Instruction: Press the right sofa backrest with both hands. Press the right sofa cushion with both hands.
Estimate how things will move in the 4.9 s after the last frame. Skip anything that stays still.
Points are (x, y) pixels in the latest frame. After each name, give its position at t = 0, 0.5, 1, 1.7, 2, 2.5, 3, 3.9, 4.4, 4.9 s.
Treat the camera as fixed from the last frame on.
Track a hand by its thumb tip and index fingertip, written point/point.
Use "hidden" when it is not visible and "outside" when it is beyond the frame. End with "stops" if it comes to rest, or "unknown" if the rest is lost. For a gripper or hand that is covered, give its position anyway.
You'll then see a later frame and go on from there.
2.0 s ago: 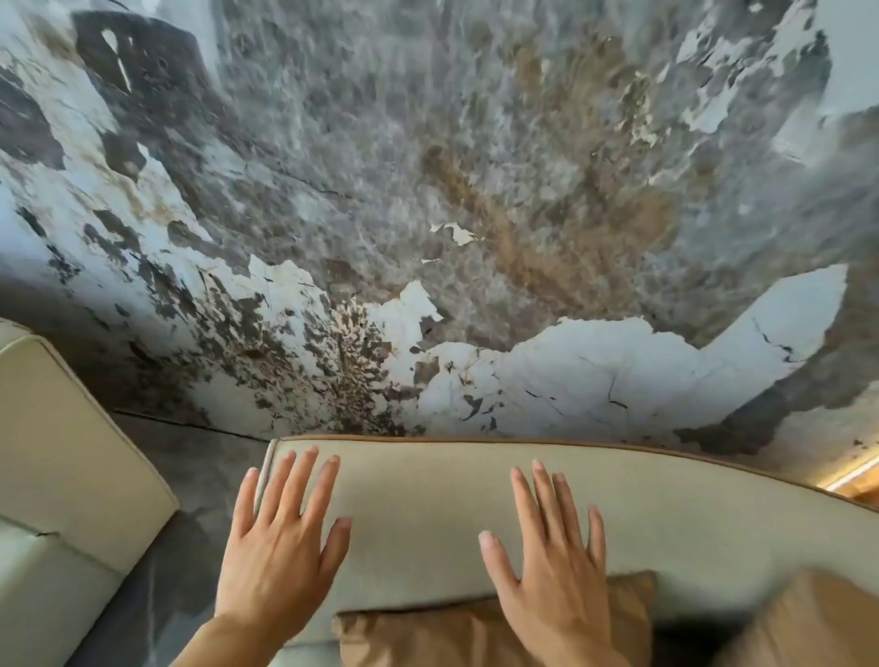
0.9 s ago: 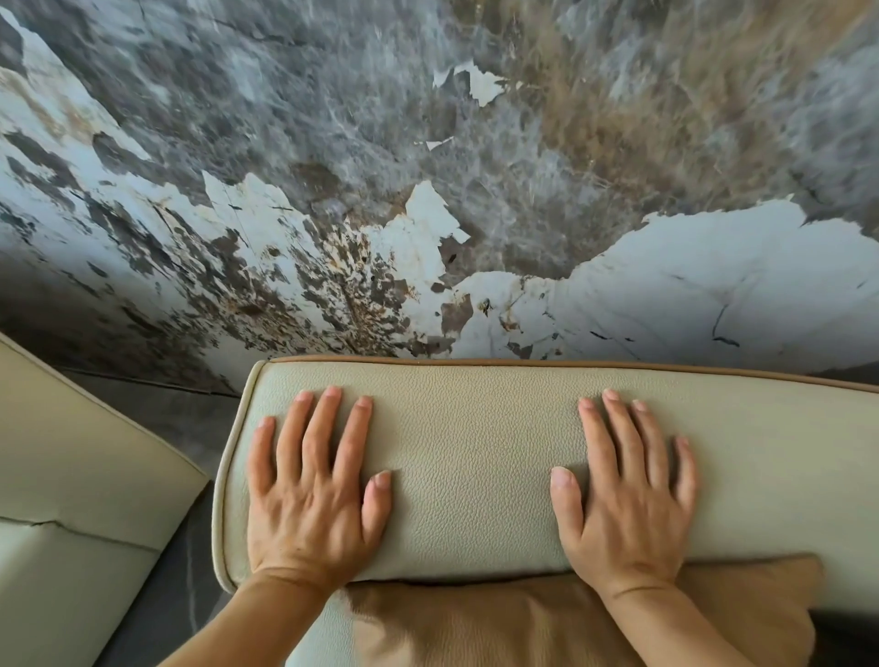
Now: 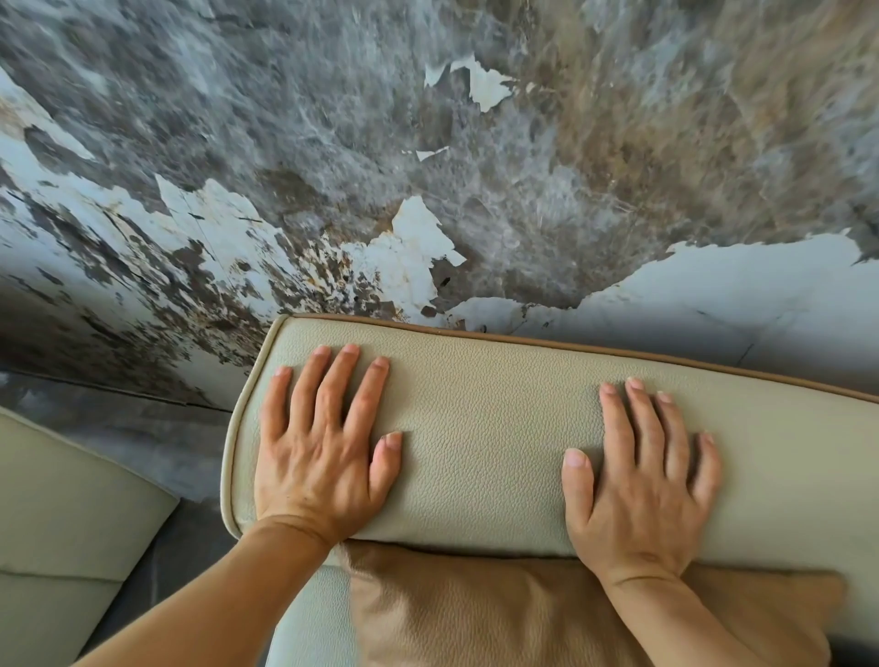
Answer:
cream leather chaise sofa with rounded seat: (618, 598) (601, 580) (598, 563) (599, 495) (604, 485) (601, 460) (613, 503) outside stops
left hand: (391, 421)/(367, 355) (399, 404)/(376, 343) (404, 390)/(383, 331) (426, 344)/(407, 293) (430, 338)/(411, 288) (438, 326)/(421, 278) (435, 325)/(418, 278) (517, 542)/(493, 395) unknown
right hand: (581, 436)/(618, 385) (583, 423)/(623, 373) (584, 410)/(625, 361) (589, 369)/(630, 328) (592, 364)/(633, 324) (594, 350)/(635, 313) (590, 352)/(626, 315) outside unknown

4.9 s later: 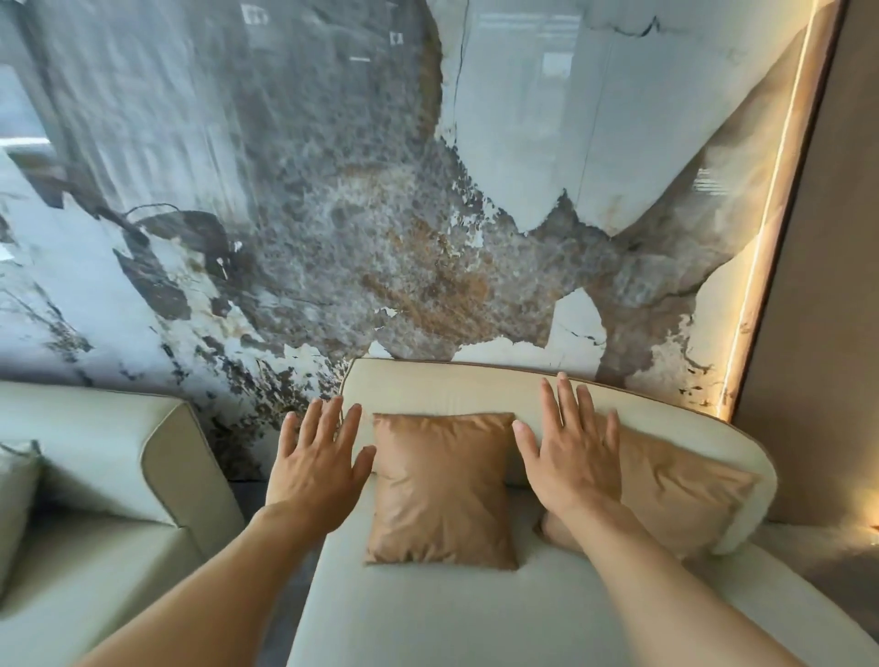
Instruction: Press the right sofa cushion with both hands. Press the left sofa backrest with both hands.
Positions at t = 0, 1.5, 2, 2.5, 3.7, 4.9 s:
cream leather sofa with curved armrest: (89, 529) (89, 529) (89, 529) (89, 529) (89, 529) (3, 443)
left hand: (367, 442)/(351, 396) outside outside outside outside (50, 415)/(58, 396)
right hand: (522, 418)/(546, 377) outside outside outside outside (84, 427)/(111, 407)

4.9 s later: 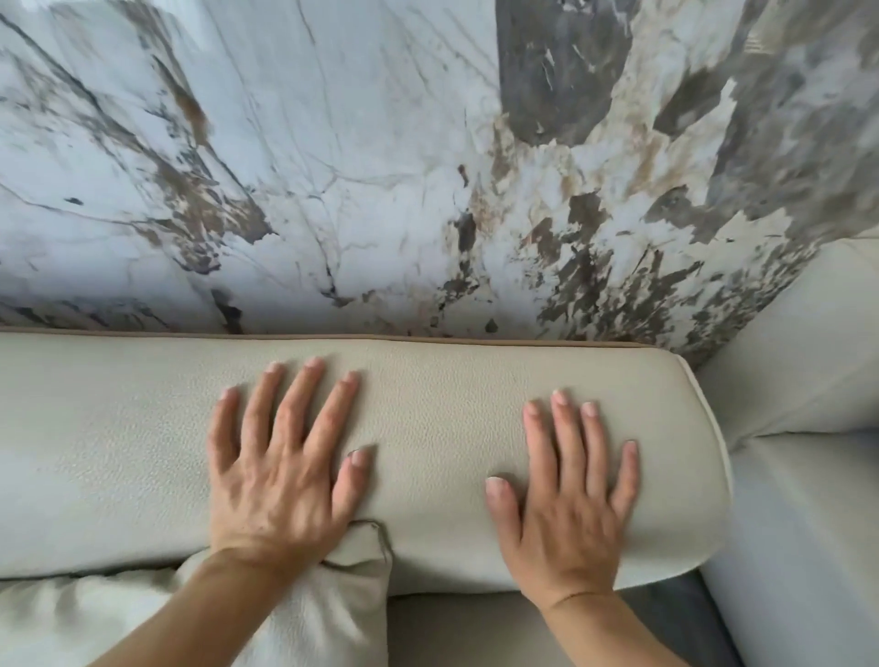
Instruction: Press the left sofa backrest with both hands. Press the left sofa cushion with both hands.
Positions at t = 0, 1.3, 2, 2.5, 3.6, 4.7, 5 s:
cream leather sofa with curved armrest: (247, 550) (270, 515) (282, 492) (264, 490) (237, 536) stops
left hand: (355, 441)/(341, 376) (367, 355)/(345, 303) (368, 326)/(344, 280) (370, 310)/(345, 267) (354, 310)/(340, 264) unknown
right hand: (497, 466)/(538, 398) (487, 367)/(515, 312) (479, 332)/(504, 283) (476, 313)/(500, 267) (469, 308)/(491, 263) outside outside

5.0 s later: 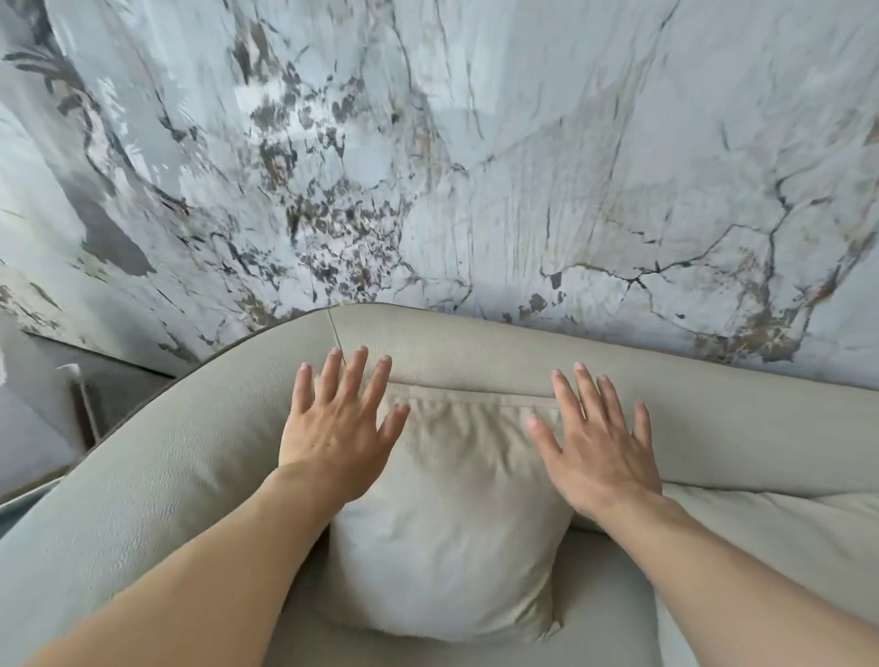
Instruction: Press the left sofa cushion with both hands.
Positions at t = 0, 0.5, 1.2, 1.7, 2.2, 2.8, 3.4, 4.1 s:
cream leather sofa with curved armrest: (591, 564) (591, 564) (610, 559) (609, 537) (601, 506) (585, 486) (509, 580) (509, 580)
left hand: (400, 401)/(381, 344) (420, 379)/(413, 334) (428, 383)/(420, 338) (432, 366)/(425, 324) (438, 349)/(431, 312) (438, 347)/(433, 308) (438, 341)/(434, 296) (408, 325)/(426, 293)
right hand: (537, 412)/(561, 362) (495, 386)/(520, 350) (491, 388)/(523, 355) (494, 371)/(525, 341) (495, 357)/(527, 330) (493, 353)/(525, 327) (500, 345)/(525, 318) (480, 361)/(525, 347)

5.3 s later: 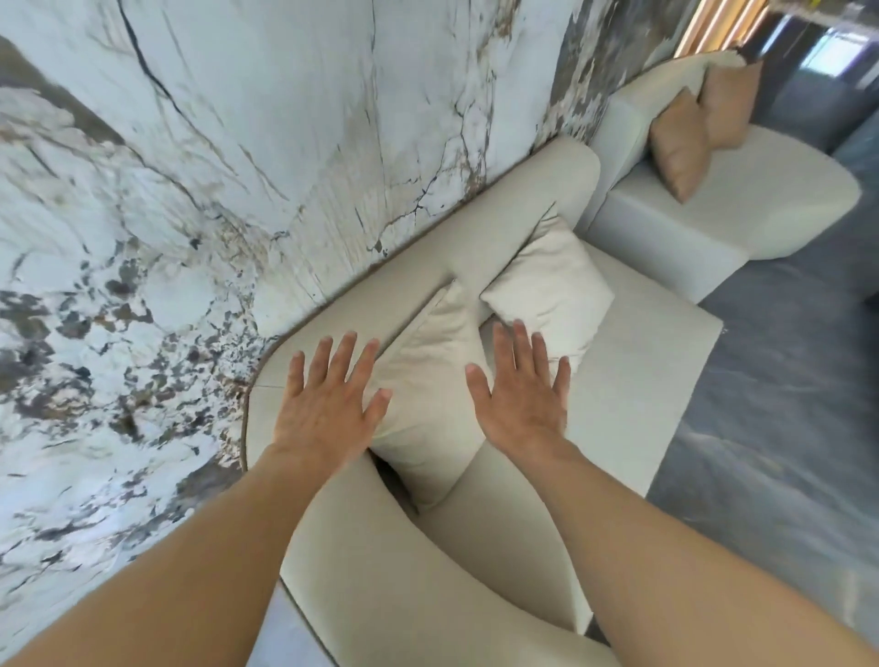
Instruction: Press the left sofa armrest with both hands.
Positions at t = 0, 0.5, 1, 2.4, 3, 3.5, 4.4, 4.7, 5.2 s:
cream leather sofa with curved armrest: (515, 413) (515, 413) (515, 413) (500, 426) (503, 423) (513, 414) (532, 380) (540, 372) (553, 351)
left hand: (383, 385)/(370, 334) (418, 411)/(418, 354) (369, 519)/(381, 442) (351, 579)/(370, 526) (355, 575)/(376, 523) (379, 547)/(395, 500) (434, 479)/(446, 443) (452, 456)/(462, 424) (480, 422)/(487, 394)
right hand: (478, 362)/(506, 321) (520, 423)/(565, 384) (497, 560)/(563, 513) (408, 657)/(455, 633) (413, 649)/(461, 627) (436, 618)/(481, 598) (493, 537)/(529, 521) (510, 511)/(544, 497) (537, 472)/(568, 460)

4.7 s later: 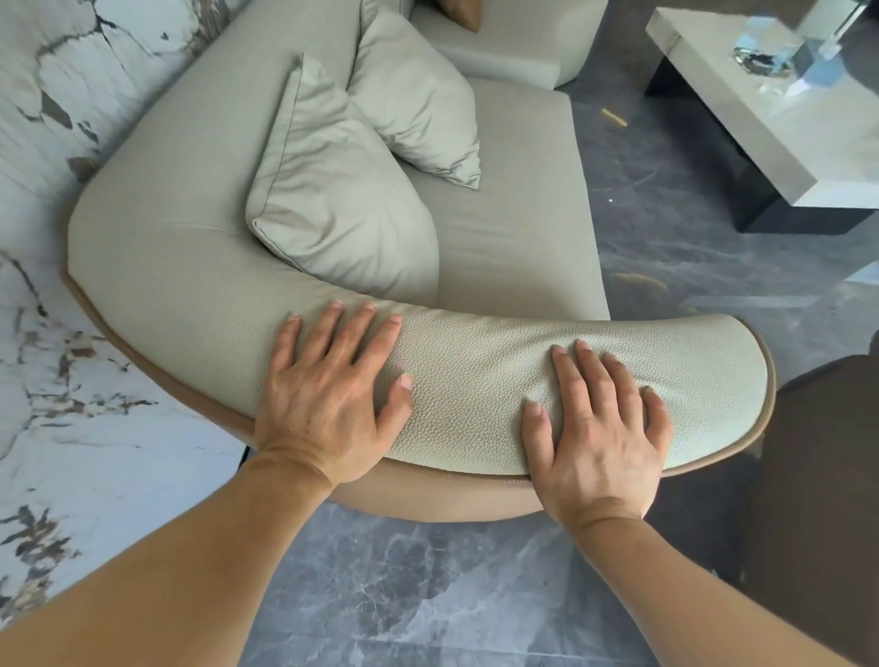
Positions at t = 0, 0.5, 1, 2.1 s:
cream leather sofa with curved armrest: (439, 248) (447, 201) (451, 152) (442, 135)
left hand: (398, 377)/(384, 322) (411, 303)/(397, 263) (418, 233)/(407, 204) (414, 232)/(406, 204)
right hand: (536, 399)/(564, 350) (535, 322)/(559, 287) (531, 248)/(552, 223) (527, 244)/(547, 221)

